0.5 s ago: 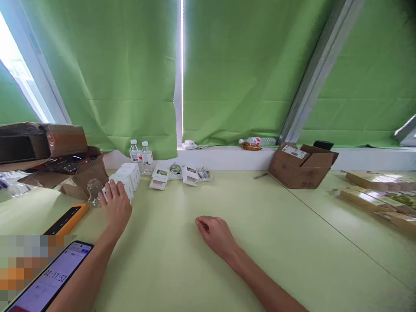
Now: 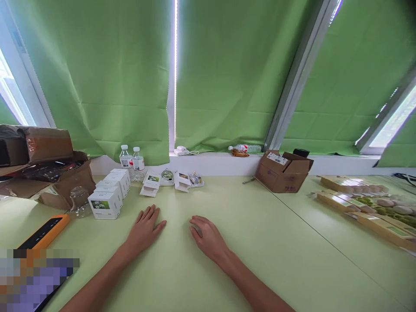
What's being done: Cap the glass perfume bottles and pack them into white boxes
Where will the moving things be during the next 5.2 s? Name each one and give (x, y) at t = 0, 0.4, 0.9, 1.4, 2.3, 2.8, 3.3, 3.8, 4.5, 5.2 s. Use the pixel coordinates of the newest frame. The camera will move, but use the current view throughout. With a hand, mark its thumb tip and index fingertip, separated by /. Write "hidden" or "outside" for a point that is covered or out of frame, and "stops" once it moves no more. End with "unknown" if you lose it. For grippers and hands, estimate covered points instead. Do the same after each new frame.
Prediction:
open white box with yellow picture: (182, 180) (182, 180) (182, 180) (182, 180) (182, 181) (183, 188) (177, 202) (166, 215) (164, 222) (165, 222)
glass perfume bottle: (194, 179) (194, 179) (194, 179) (194, 179) (194, 179) (197, 186) (193, 198) (186, 213) (182, 218) (185, 212)
white paper sheet: (197, 185) (197, 185) (197, 185) (195, 184) (196, 186) (198, 195) (194, 208) (186, 225) (177, 229) (177, 229)
small dark and gold bottle cap: hidden hidden hidden hidden hidden hidden (201, 200) (194, 215) (191, 220) hidden
left hand: (164, 224)/(160, 211) (163, 224)/(158, 212) (163, 223)/(159, 211) (163, 222)/(160, 211) (163, 223)/(160, 212) (163, 223)/(160, 212) (159, 213)/(161, 213) (155, 204)/(158, 205) (161, 212)/(164, 209) (165, 221)/(164, 209)
right hand: (194, 228)/(189, 223) (193, 221)/(193, 211) (189, 201)/(192, 187) (188, 198)/(192, 188) (189, 198)/(192, 191) (192, 207)/(193, 200) (192, 226)/(189, 217) (181, 249)/(179, 236) (184, 227)/(189, 213) (189, 218)/(190, 212)

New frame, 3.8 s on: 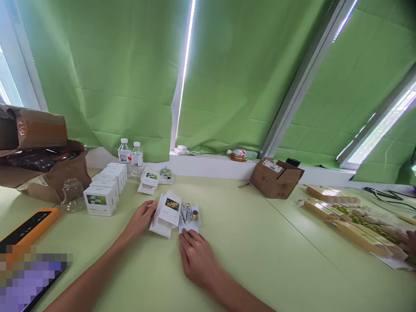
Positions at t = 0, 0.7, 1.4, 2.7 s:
glass perfume bottle: (187, 213) (185, 218) (185, 212) (190, 199)
left hand: (156, 202)/(158, 204) (163, 212)/(164, 208) (166, 221)/(164, 209) (166, 214)/(162, 209)
right hand: (181, 249)/(179, 236) (186, 227)/(191, 214) (189, 218)/(190, 212) (192, 210)/(190, 208)

